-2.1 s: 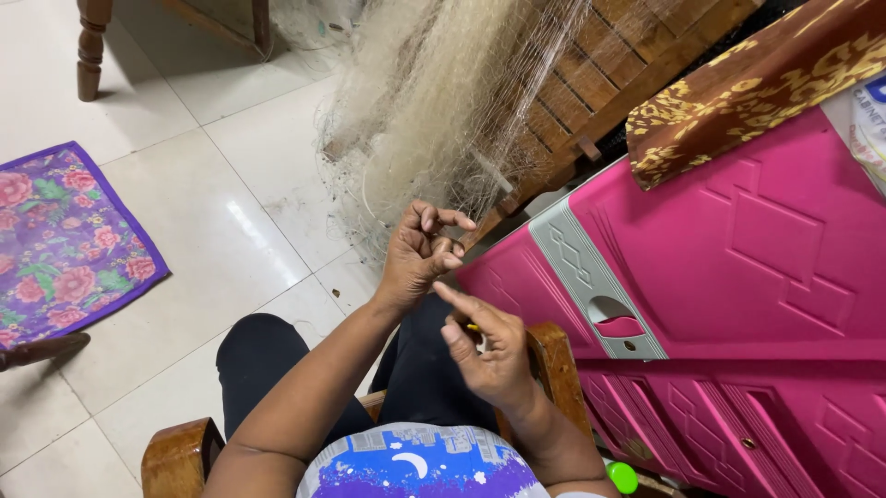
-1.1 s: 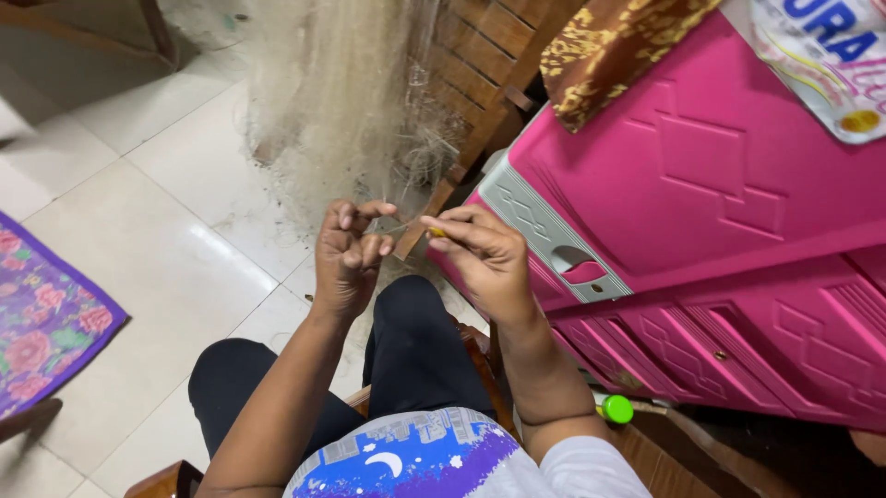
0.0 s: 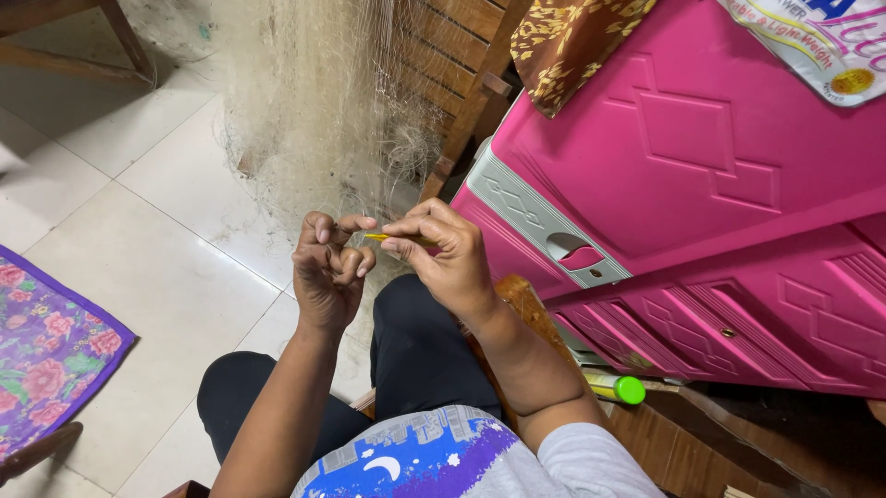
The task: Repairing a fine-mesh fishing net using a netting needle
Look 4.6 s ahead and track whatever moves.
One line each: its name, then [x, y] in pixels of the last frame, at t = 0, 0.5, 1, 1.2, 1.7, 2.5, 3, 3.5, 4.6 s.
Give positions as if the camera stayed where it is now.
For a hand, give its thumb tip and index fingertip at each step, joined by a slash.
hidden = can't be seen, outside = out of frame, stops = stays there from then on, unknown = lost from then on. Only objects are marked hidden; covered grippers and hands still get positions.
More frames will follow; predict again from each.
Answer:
yellow netting needle: [404, 238] [392, 240] [378, 241] [391, 232] [352, 217] [411, 154] [401, 165] [353, 266] [417, 252]
left hand: [289, 255]/[322, 237] [278, 246]/[333, 234] [360, 243]/[328, 235] [363, 236]/[327, 236] [362, 231]/[336, 231] [345, 208]/[330, 227] [345, 206]/[329, 223] [361, 205]/[338, 226] [346, 221]/[317, 231]
right hand: [383, 237]/[382, 229] [370, 238]/[378, 228] [386, 245]/[383, 237] [392, 236]/[393, 226] [361, 215]/[362, 205] [374, 185]/[375, 177] [367, 201]/[367, 202] [339, 300]/[326, 310] [377, 253]/[378, 247]

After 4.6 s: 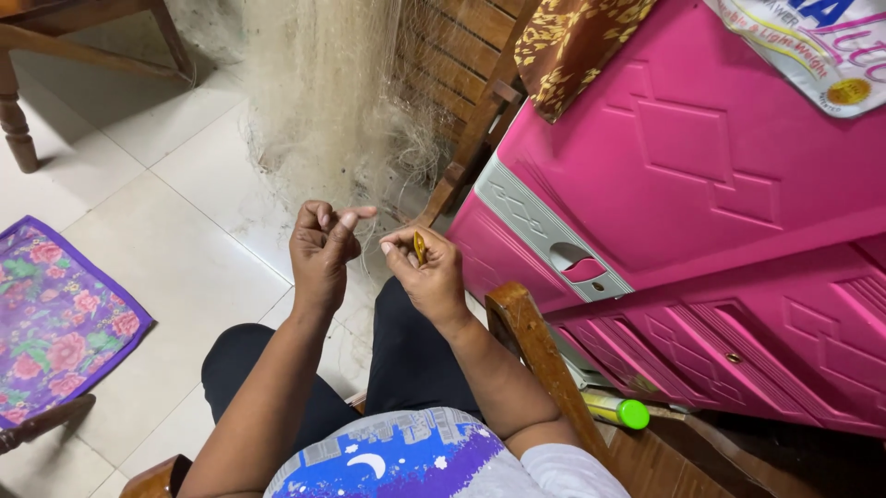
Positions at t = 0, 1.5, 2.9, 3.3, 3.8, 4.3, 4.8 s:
yellow netting needle: [419, 248] [326, 185] [292, 154] [288, 164] [264, 293] [238, 386] [261, 363]
fine-mesh fishing net: [339, 108] [311, 86] [318, 91] [322, 90] [324, 89] [325, 98] [318, 93]
left hand: [353, 213]/[324, 221] [239, 222]/[254, 194] [233, 221]/[259, 239] [229, 228]/[252, 242] [219, 228]/[237, 242] [244, 227]/[230, 239] [256, 206]/[222, 243]
right hand: [381, 246]/[381, 240] [316, 199]/[340, 172] [276, 202]/[291, 206] [275, 208]/[280, 212] [255, 336]/[246, 348] [217, 432]/[212, 440] [232, 424]/[230, 425]

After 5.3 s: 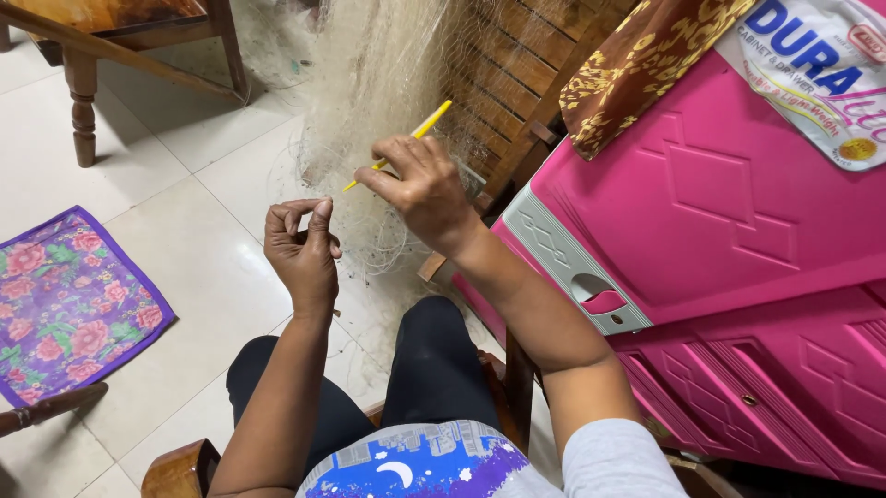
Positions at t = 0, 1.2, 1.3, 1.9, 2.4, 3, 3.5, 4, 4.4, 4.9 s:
yellow netting needle: [399, 147] [359, 310] [401, 302] [408, 252] [417, 280] [420, 279] [433, 259] [432, 259] [425, 282] [420, 285]
left hand: [321, 201]/[298, 231] [339, 196]/[310, 231] [341, 195]/[313, 231] [346, 206]/[324, 234] [320, 220]/[330, 239] [325, 219]/[322, 235] [296, 244]/[308, 244] [306, 247]/[307, 239] [319, 253]/[316, 249] [355, 258]/[327, 251]
right hand: [367, 168]/[363, 175] [371, 361]/[358, 369] [403, 326]/[397, 329] [386, 250]/[381, 246] [374, 272]/[368, 270] [376, 272]/[370, 271] [392, 248]/[385, 243] [393, 246]/[387, 240] [380, 277]/[373, 272] [393, 285]/[385, 274]

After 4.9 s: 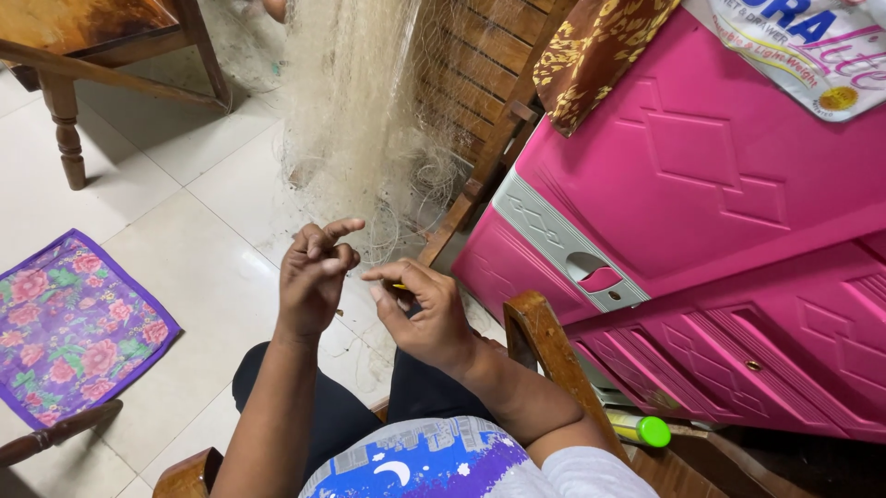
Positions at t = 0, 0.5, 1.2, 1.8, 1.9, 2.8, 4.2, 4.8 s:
yellow netting needle: [401, 286] [385, 262] [377, 247] [380, 235] [396, 242] [424, 272] [428, 175] [422, 178]
left hand: [339, 263]/[310, 258] [366, 250]/[335, 261] [334, 236]/[351, 263] [390, 253]/[350, 265] [387, 252]/[350, 268] [363, 218]/[334, 257] [356, 213]/[337, 249] [358, 215]/[338, 249]
right hand: [374, 288]/[365, 278] [386, 245]/[383, 240] [385, 239]/[396, 242] [385, 232]/[385, 233] [408, 243]/[408, 240] [381, 339]/[379, 346] [396, 197]/[389, 197] [391, 203]/[383, 203]

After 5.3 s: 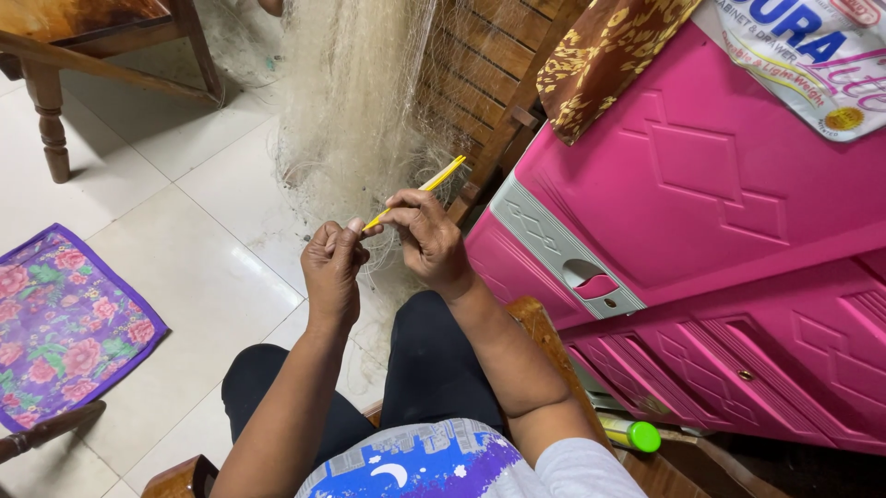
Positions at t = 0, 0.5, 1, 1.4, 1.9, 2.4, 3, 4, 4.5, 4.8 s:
yellow netting needle: [414, 194] [425, 187] [417, 187] [402, 197] [360, 257] [415, 350] [402, 308] [448, 270] [405, 272] [414, 275]
left hand: [358, 222]/[338, 255] [356, 222]/[333, 254] [356, 218]/[334, 251] [357, 219]/[335, 250] [361, 223]/[338, 251] [352, 222]/[326, 253] [337, 230]/[331, 249] [313, 252]/[324, 259] [349, 261]/[316, 254] [357, 252]/[316, 255]
right hand: [388, 217]/[379, 218] [403, 209]/[391, 212] [393, 210]/[387, 212] [374, 226]/[367, 227] [341, 303]/[324, 305] [411, 372]/[407, 365] [377, 299]/[366, 295] [412, 283]/[409, 274] [374, 283]/[374, 279] [377, 292]/[380, 288]

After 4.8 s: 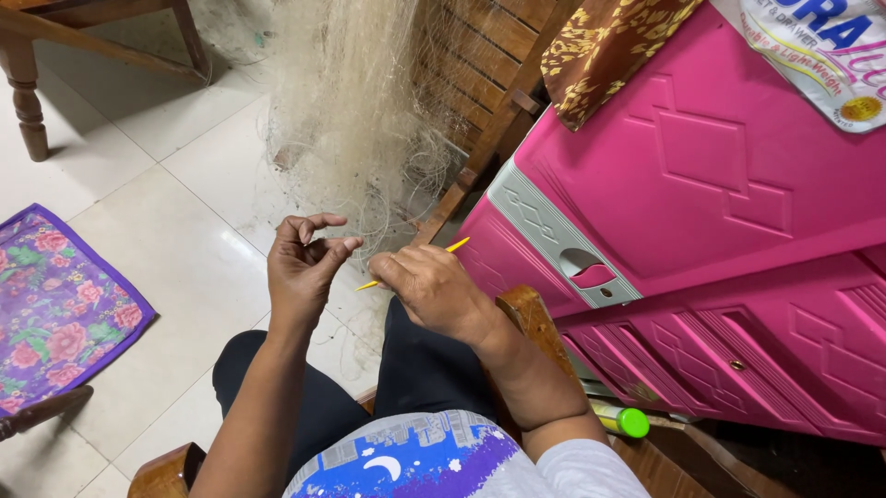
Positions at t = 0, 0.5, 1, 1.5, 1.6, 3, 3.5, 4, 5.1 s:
yellow netting needle: [413, 264] [418, 262] [412, 261] [414, 231] [419, 231] [374, 241] [273, 355] [321, 314] [403, 152]
left hand: [353, 240]/[311, 242] [333, 240]/[300, 246] [322, 243]/[296, 245] [304, 246]/[303, 249] [299, 245]/[302, 247] [294, 254]/[320, 248] [328, 262]/[314, 250] [332, 223]/[303, 240] [326, 221]/[308, 236]
right hand: [374, 281]/[378, 277] [382, 274]/[380, 267] [376, 271]/[377, 270] [374, 234]/[373, 229] [380, 234]/[378, 230] [339, 245]/[340, 242] [256, 393]/[240, 392] [291, 342]/[294, 347] [379, 168]/[370, 182]

